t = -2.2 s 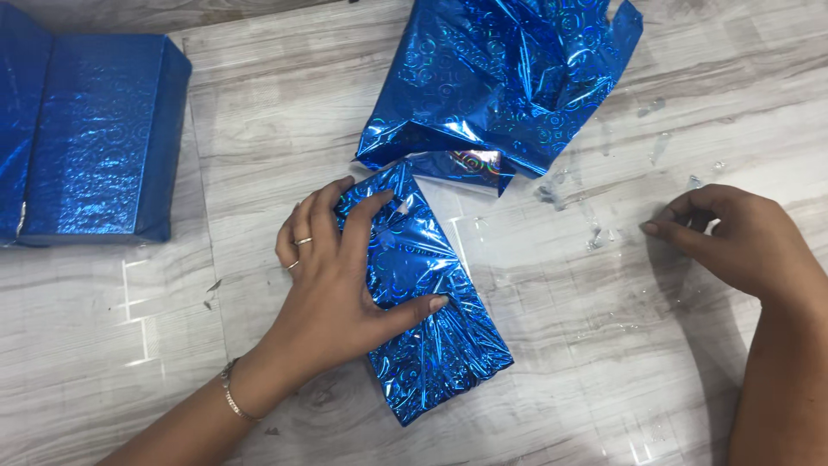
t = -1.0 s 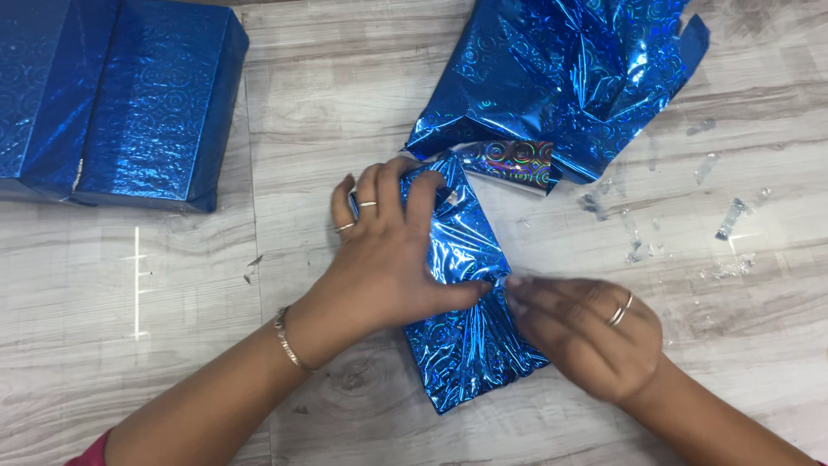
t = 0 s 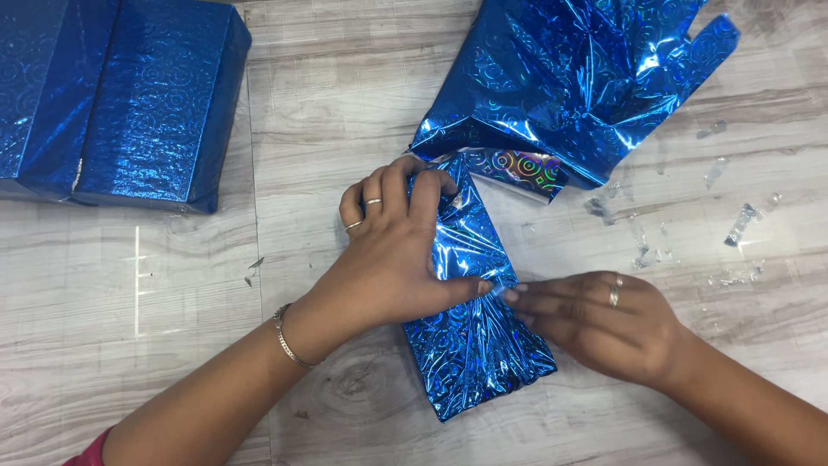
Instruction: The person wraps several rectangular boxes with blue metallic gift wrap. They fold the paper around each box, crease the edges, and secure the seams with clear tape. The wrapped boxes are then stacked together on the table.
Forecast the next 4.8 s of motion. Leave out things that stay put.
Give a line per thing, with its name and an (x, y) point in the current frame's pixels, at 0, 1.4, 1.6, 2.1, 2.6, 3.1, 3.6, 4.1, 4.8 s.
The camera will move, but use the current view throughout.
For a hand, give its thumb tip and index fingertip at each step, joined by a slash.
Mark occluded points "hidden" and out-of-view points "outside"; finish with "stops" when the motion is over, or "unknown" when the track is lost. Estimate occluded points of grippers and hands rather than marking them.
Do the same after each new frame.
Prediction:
small blue foil-wrapped box: (466, 289) (470, 285) (470, 284) (486, 274) (489, 274) (476, 272) (471, 280) (464, 284) (457, 284)
clear tape piece: hidden hidden hidden hidden hidden (530, 211) (542, 223) (547, 266) (489, 285)
left hand: (480, 294)/(446, 184) (481, 292)/(449, 182) (476, 287)/(452, 181) (503, 295)/(452, 160) (500, 299)/(452, 162) (500, 296)/(451, 162) (499, 298)/(447, 165) (493, 286)/(447, 169) (473, 279)/(445, 166)
right hand: (537, 320)/(541, 320) (538, 387)/(533, 321) (509, 403)/(512, 317) (614, 248)/(611, 220) (627, 267)/(611, 238) (538, 224)/(536, 208) (545, 235)/(547, 219) (570, 269)/(570, 255) (502, 299)/(502, 258)

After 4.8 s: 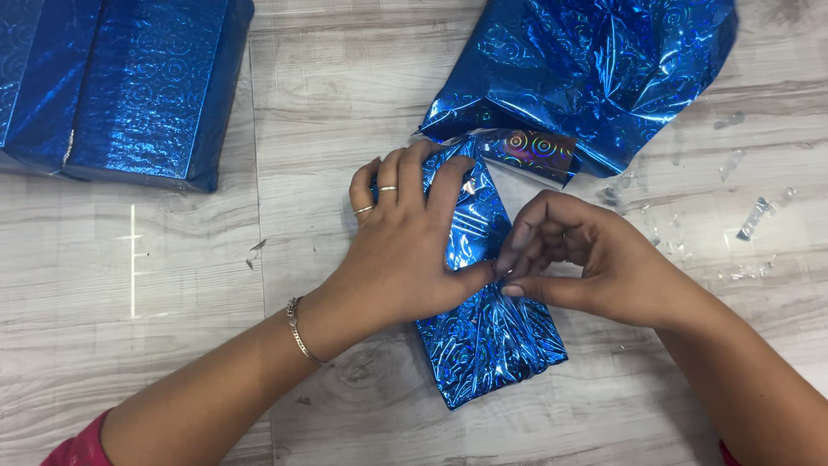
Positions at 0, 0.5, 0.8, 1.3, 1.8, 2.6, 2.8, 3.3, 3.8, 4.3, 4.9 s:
small blue foil-wrapped box: (474, 277) (475, 277) (477, 273) (481, 279) (471, 269) (303, 165) (266, 117) (289, 25) (275, 25) (275, 25) (199, 30)
large flat blue wrapped box: (150, 84) (150, 84) (150, 84) (150, 84) (150, 84) (150, 84) (150, 84) (30, 37) outside stops
medium blue wrapped box: (35, 75) (35, 75) (35, 75) (35, 75) (35, 75) (35, 75) (35, 75) outside outside stops
blue and silver foil sheet: (582, 80) (582, 80) (582, 80) (582, 80) (582, 80) (582, 80) (582, 80) (582, 80) (582, 80) (582, 53) (556, 62)
clear tape piece: (502, 278) (498, 266) (500, 252) hidden hidden hidden hidden hidden hidden hidden hidden
left hand: (484, 272)/(461, 155) (485, 271)/(460, 155) (508, 314)/(460, 154) (512, 311)/(461, 143) (467, 312)/(391, 120) (192, 176)/(83, 112) outside (56, 73)/(27, 24) (168, 137)/(65, 63) (454, 130)/(447, 81) (318, 101)/(311, 55)
right hand: (515, 293)/(516, 252) (506, 279)/(510, 254) (506, 270)/(514, 245) (505, 219)/(516, 205) (500, 318)/(511, 183) (344, 287)/(366, 156) (309, 237)/(350, 107) (320, 142)/(350, 21) (345, 213)/(348, 128) (626, 124)/(694, 91) (574, 104)/(630, 63)

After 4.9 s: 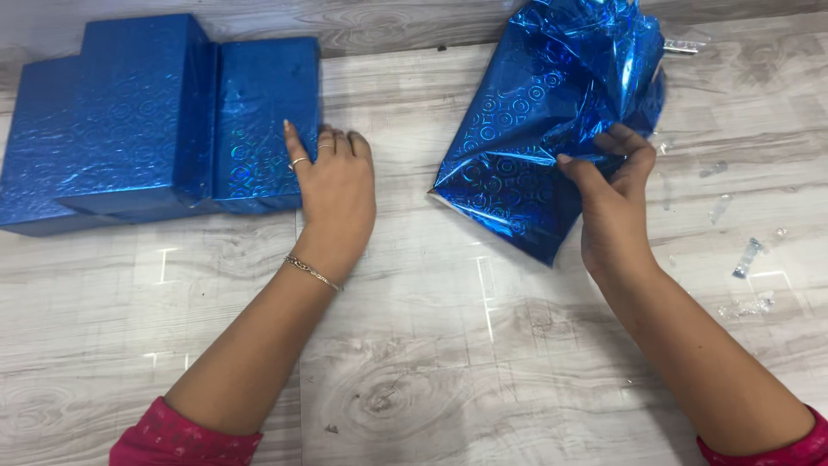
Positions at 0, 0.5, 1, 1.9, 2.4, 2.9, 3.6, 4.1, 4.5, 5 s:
blue and silver foil sheet: (550, 129) (543, 131) (442, 172) (470, 236) (491, 246) (488, 269) (488, 261) (488, 285) (519, 311) (497, 309)
black and green printed box: hidden hidden (410, 186) (416, 253) (474, 198) (483, 245) (473, 250) (490, 252) (488, 262) (478, 272)
left hand: (352, 168)/(347, 133) (473, 165)/(463, 163) (335, 263)/(347, 245) (364, 303)/(328, 216) (338, 253)/(326, 261) (307, 246)/(301, 248) (369, 363)/(367, 280) (397, 364)/(402, 253) (417, 312)/(435, 263) (425, 306)/(410, 280)
right hand: (566, 163)/(613, 128) (522, 169)/(577, 118) (441, 353)/(396, 288) (444, 290)/(468, 231) (517, 248)/(508, 177) (516, 292)/(505, 262) (514, 321)/(495, 226) (518, 297)/(500, 198) (519, 300)/(497, 200) (516, 318)/(471, 217)

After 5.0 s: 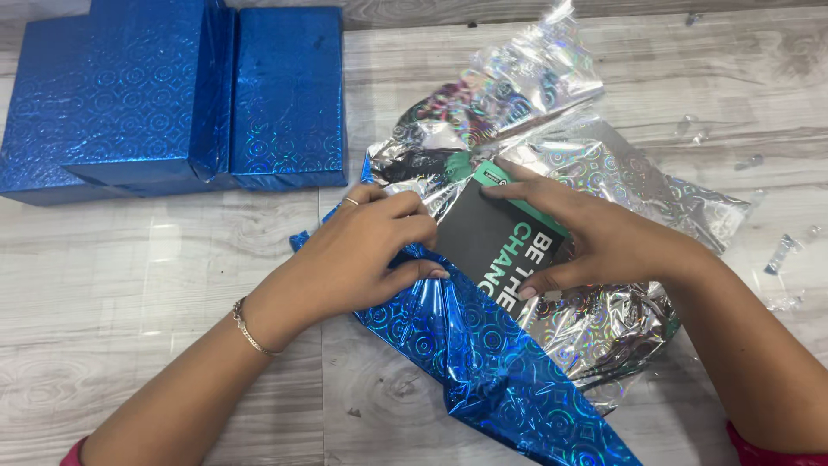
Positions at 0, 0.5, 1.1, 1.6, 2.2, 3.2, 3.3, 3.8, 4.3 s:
blue and silver foil sheet: (517, 285) (519, 284) (517, 282) (492, 273) (481, 262) stops
black and green printed box: (494, 246) (490, 245) (475, 250) (459, 242) (461, 237) stops
left hand: (439, 280)/(423, 253) (439, 273)/(422, 241) (439, 272)/(395, 277) (439, 272)/(397, 197) (442, 278)/(414, 153) (440, 282)/(395, 163) (441, 279)/(369, 148) (443, 282)/(468, 161) (435, 265)/(444, 175)
right hand: (531, 294)/(489, 188) (514, 265)/(521, 218) (510, 315)/(522, 291) (621, 370)/(594, 337) (651, 239)/(663, 202) (451, 124)/(455, 98) (472, 159)/(479, 146) (500, 239)/(481, 217) (476, 291)/(476, 216)

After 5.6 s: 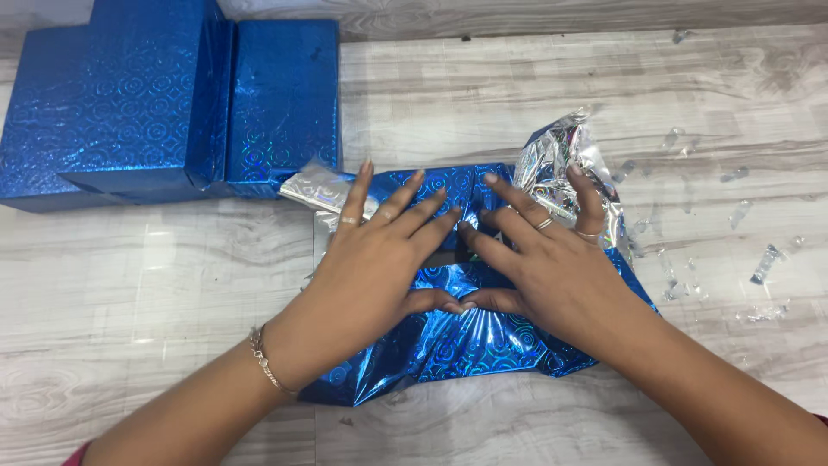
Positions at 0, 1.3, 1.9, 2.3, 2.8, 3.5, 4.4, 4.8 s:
black and green printed box: (455, 256) (468, 245) (471, 247) (470, 247) (453, 248) (430, 250) (467, 262) (465, 260)
left hand: (454, 307)/(451, 211) (443, 290)/(439, 245) (444, 289)/(442, 242) (444, 289)/(440, 244) (444, 290)/(440, 247) (451, 283)/(433, 230) (399, 316)/(401, 269) (402, 271)/(491, 180)
right hand: (472, 303)/(473, 235) (619, 163)/(646, 153) (598, 190)/(627, 127) (700, 141)/(719, 130) (467, 340)/(460, 241) (515, 367)/(456, 240) (545, 214)/(447, 254) (529, 231)/(457, 254)

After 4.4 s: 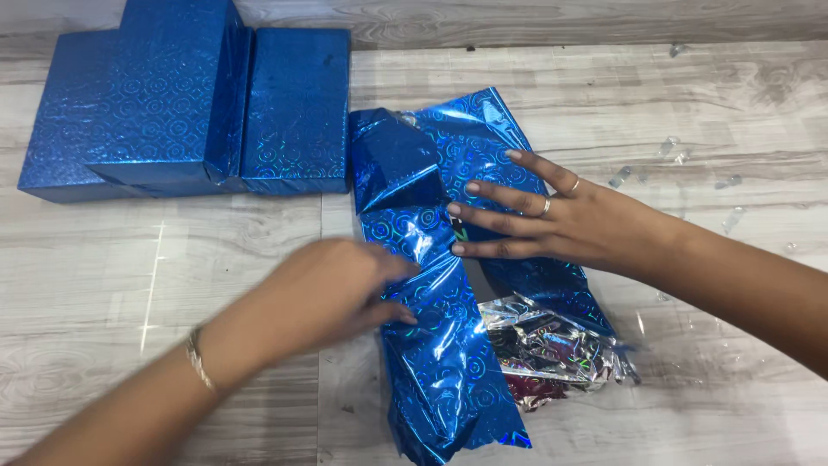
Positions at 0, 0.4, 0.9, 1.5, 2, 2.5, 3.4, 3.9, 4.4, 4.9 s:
blue and silver foil sheet: (472, 272) (470, 270) (497, 270) (501, 278) (468, 278) (458, 287) (480, 275) (477, 278) (473, 277) (466, 285)
black and green printed box: (471, 265) (470, 264) (490, 257) (488, 252) (463, 259) (458, 273) (479, 269) (474, 270) (470, 269) (466, 275)
clear tape piece: hidden hidden hidden hidden hidden hidden (686, 143) (686, 130) (661, 143) (616, 217)
left hand: (404, 315)/(407, 270) (408, 272)/(495, 187) (453, 280)/(481, 199) (474, 279)/(471, 219) (467, 268)/(466, 211) (460, 316)/(473, 230) (458, 297)/(463, 248) (457, 298)/(462, 249) (457, 299)/(463, 246) (457, 305)/(463, 254)
right hand: (549, 222)/(452, 258) (533, 237)/(462, 258) (549, 159)/(526, 117) (499, 318)/(508, 227) (492, 321)/(476, 239) (493, 324)/(470, 251) (692, 193)/(688, 184) (692, 125)/(698, 125) (664, 136)/(683, 131) (643, 227)/(652, 183)

